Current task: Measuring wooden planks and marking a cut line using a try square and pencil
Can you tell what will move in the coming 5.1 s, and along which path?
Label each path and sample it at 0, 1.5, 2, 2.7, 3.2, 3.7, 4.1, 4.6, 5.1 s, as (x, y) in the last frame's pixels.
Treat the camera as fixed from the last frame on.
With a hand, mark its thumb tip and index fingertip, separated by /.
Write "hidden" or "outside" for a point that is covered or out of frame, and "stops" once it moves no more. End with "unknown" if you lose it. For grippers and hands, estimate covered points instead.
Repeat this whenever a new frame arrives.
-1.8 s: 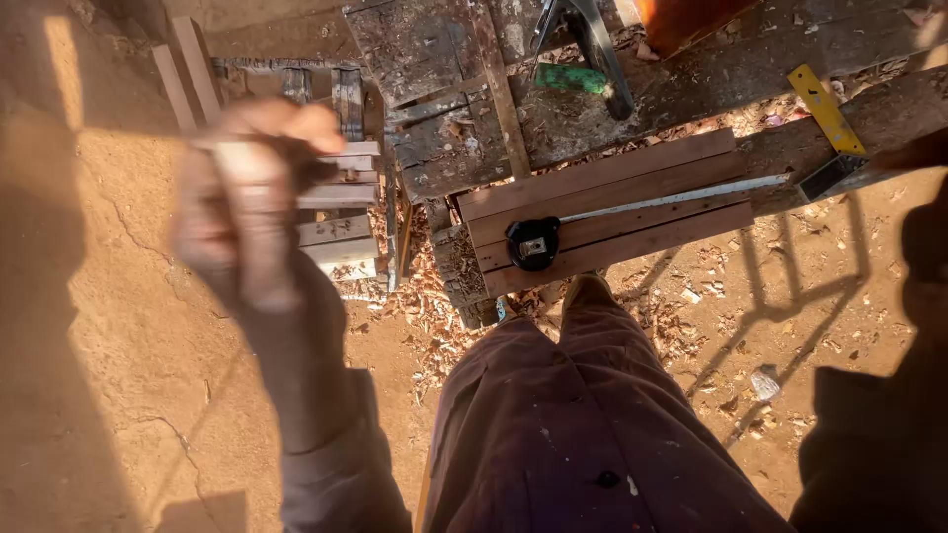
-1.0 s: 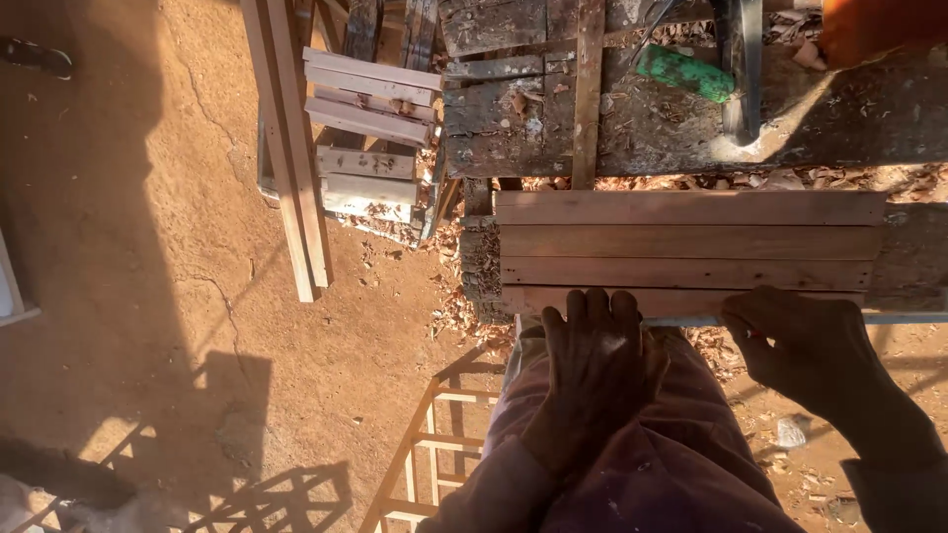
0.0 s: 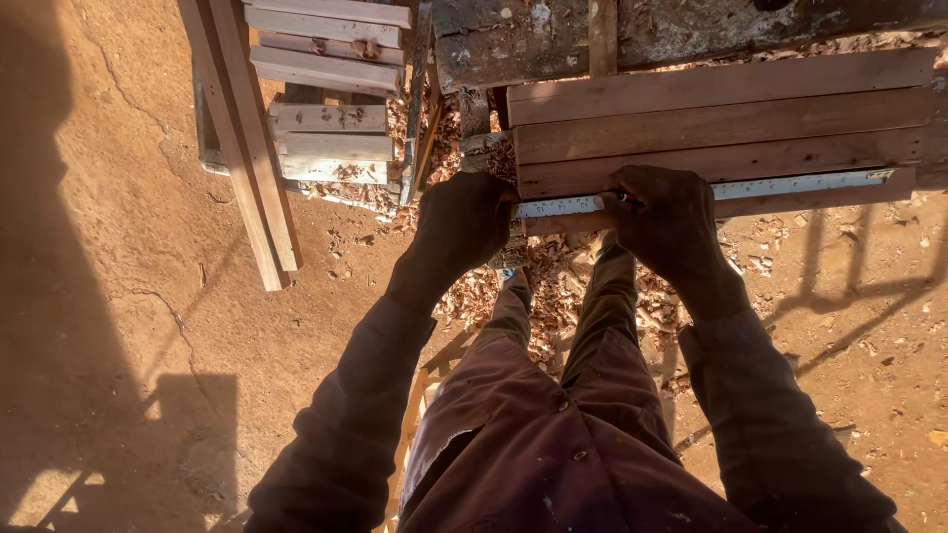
red pencil: (621, 197) (837, 168) (834, 167) (835, 168) (835, 172) (802, 202) (655, 243) (620, 219) (621, 224)
left hand: (509, 201)/(517, 201) (486, 203)/(488, 217) (502, 199)/(516, 208) (506, 201)/(514, 212) (510, 198)/(508, 213) (507, 199)/(512, 210) (520, 202)/(512, 206) (522, 200)/(507, 209) (519, 200)/(503, 213)
right hand: (604, 195)/(613, 203) (787, 163)/(797, 172) (784, 165)/(792, 171) (787, 167)/(799, 172) (788, 169)/(799, 171) (767, 188)/(745, 184) (667, 219)/(618, 230) (601, 210)/(595, 212) (591, 216)/(594, 215)

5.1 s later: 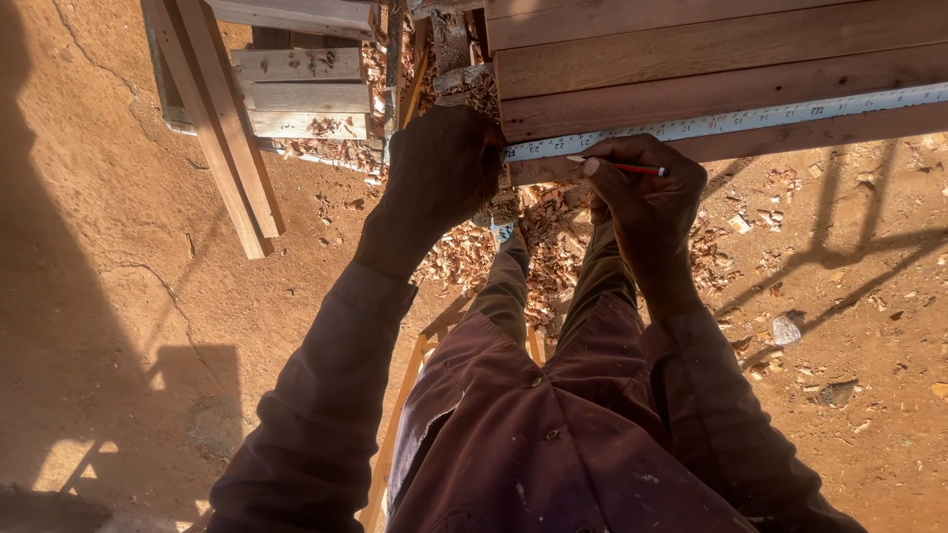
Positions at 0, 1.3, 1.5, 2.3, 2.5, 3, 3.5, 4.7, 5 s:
black tape measure with white blade: (545, 148) (540, 150) (541, 148) (541, 148) (542, 148) (535, 147) (473, 360) (426, 428) hidden
red pencil: (619, 166) (610, 164) (611, 163) (612, 162) (614, 161) (685, 236) hidden (800, 342) hidden
left hand: (503, 144)/(485, 159) (492, 142)/(487, 163) (489, 144)/(486, 167) (487, 143)/(480, 166) (489, 145)/(482, 164) (486, 148)/(494, 163) (522, 323)/(526, 339) (488, 420)/(507, 378) (480, 377)/(489, 356)
right hand: (585, 157)/(588, 156) (576, 157)/(573, 155) (576, 157)/(574, 156) (577, 156)/(575, 152) (579, 155)/(576, 153) (653, 229)/(636, 226) (809, 260)/(726, 240) (756, 317)/(746, 321) (763, 311)/(752, 310)

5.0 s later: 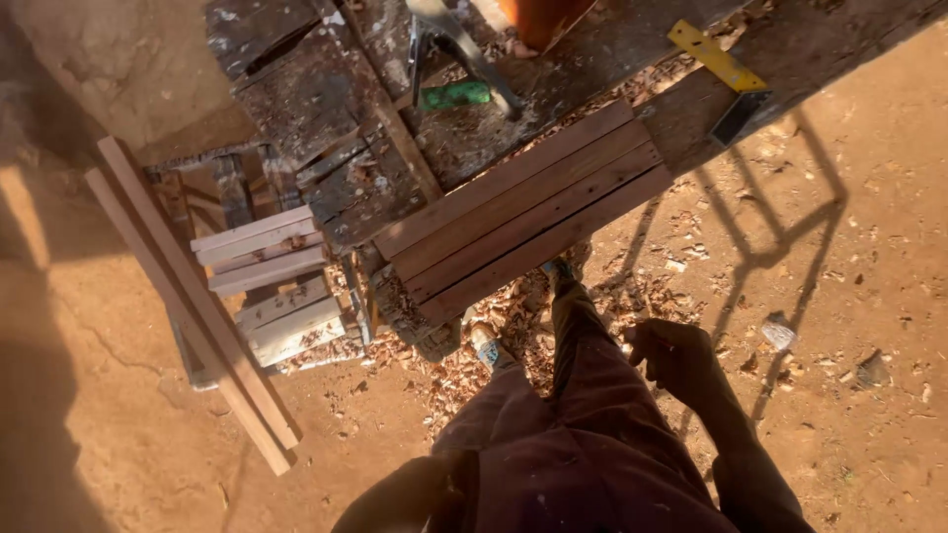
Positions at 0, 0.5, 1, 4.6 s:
yellow try square with black handle: (724, 67) (724, 67) (733, 76) (651, 161)
left hand: (466, 476)/(473, 458) (509, 332)/(503, 321) (605, 241)/(564, 144) (490, 213)/(416, 183)
right hand: (635, 337)/(632, 340) (774, 138)/(742, 166) (739, 104)/(771, 95) (669, 205)/(667, 173)

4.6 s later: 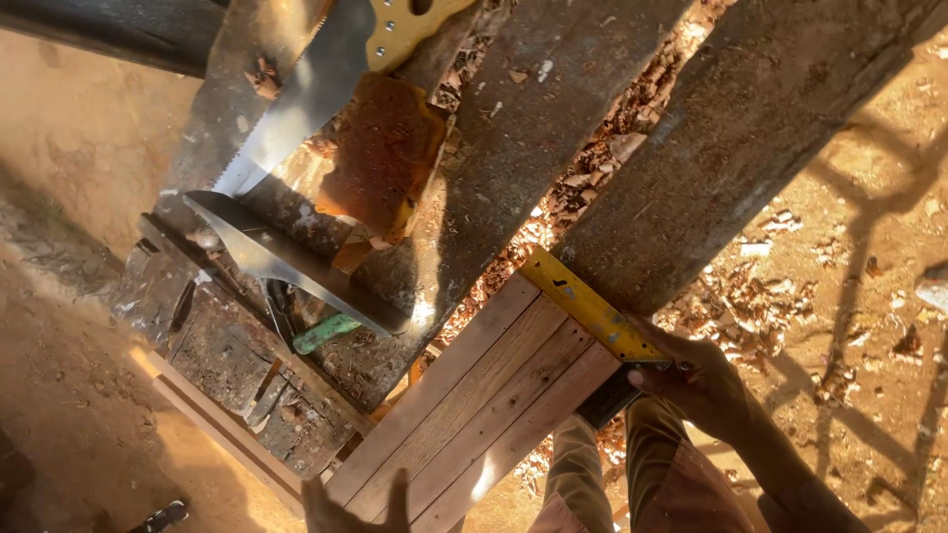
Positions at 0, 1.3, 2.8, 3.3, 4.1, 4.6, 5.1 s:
red pencil: hidden hidden hidden hidden (581, 459) (606, 481) (615, 495)
yellow try square with black handle: (597, 317) (613, 305) (500, 419) (500, 422) (499, 419) (497, 427) (501, 429)
left hand: (404, 471)/(308, 478) (503, 446)/(434, 383) (542, 497)/(453, 403) (539, 495)/(466, 416) (531, 482)/(463, 412) (532, 495)/(464, 409) (510, 450)/(470, 407)
right hand: (634, 378)/(628, 318) (648, 374)/(648, 316) (542, 454)/(568, 473) (546, 452)/(569, 469) (542, 452)/(564, 467) (615, 450)/(589, 454) (621, 445)/(580, 451)

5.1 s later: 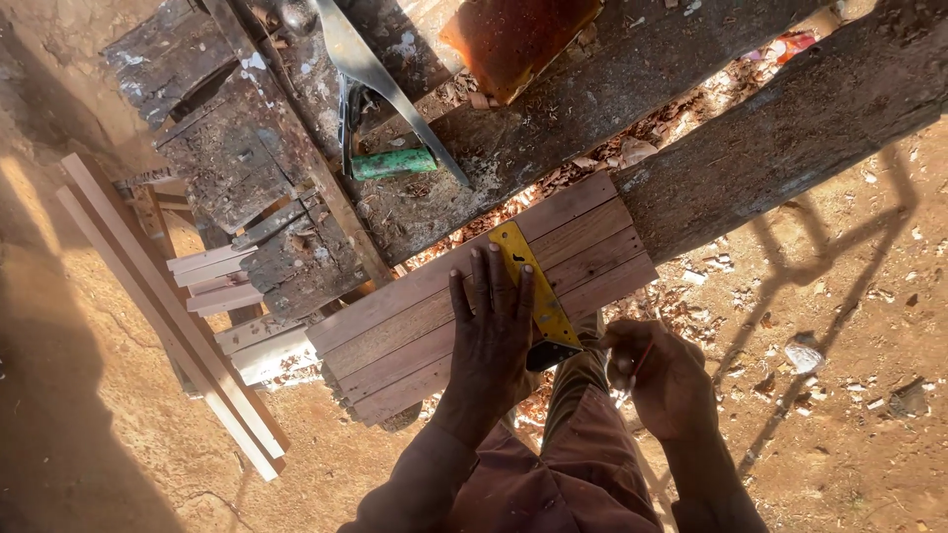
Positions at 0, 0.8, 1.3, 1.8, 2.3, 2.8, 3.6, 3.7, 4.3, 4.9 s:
red pencil: (637, 367) (537, 227) (534, 228) (529, 221) (541, 219) (569, 248) (558, 276) (558, 280) (579, 312) (644, 331)
right hand: (659, 326)/(612, 330) (540, 220)/(539, 216) (517, 236)/(523, 230) (525, 219)/(519, 227) (540, 216)/(529, 216) (581, 260)/(564, 250) (566, 285)/(554, 280) (559, 288)/(548, 285) (587, 324)/(584, 329) (633, 332)/(619, 314)

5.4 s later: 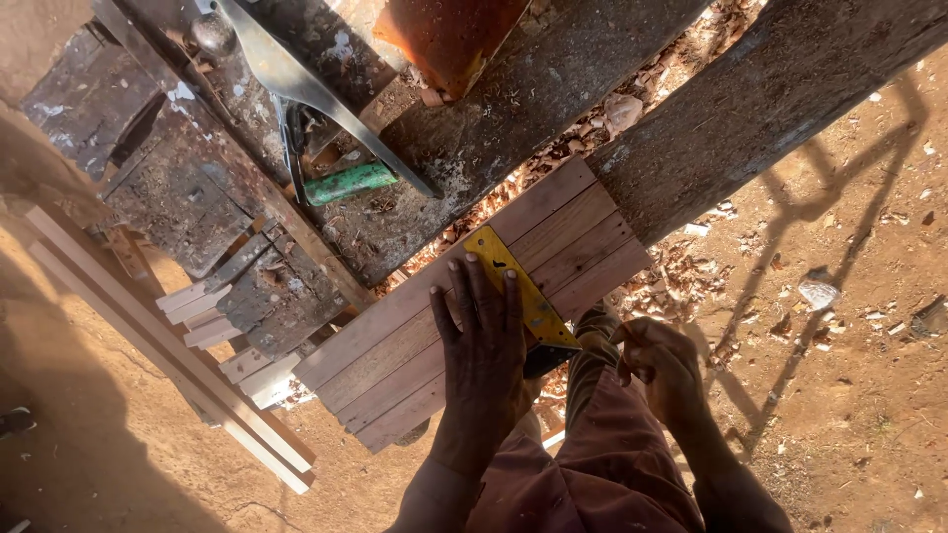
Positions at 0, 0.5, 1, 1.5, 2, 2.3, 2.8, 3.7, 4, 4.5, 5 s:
red pencil: (625, 332) (594, 338) (610, 328) (616, 324) (616, 323) (616, 322) (628, 298) (548, 219) (542, 225) (572, 248) (571, 267)
yellow try square with black handle: (530, 299) (530, 297) (544, 287) (548, 284) stops
left hand: (530, 383)/(514, 274) (536, 387)/(516, 272) (550, 378)/(530, 260) (554, 378)/(538, 256) (553, 375)/(537, 255) (553, 376)/(538, 256) (541, 317)/(536, 252) (554, 372)/(534, 255) (551, 369)/(535, 254) (551, 369)/(536, 253) (542, 309)/(537, 252)
right hand: (633, 358)/(614, 343) (579, 340)/(583, 357) (585, 327)/(592, 352) (593, 323)/(603, 350) (594, 322)/(605, 350) (594, 320)/(603, 348) (646, 312)/(633, 302) (561, 222)/(539, 220) (559, 230)/(536, 228) (589, 259)/(570, 252) (584, 277)/(569, 271)

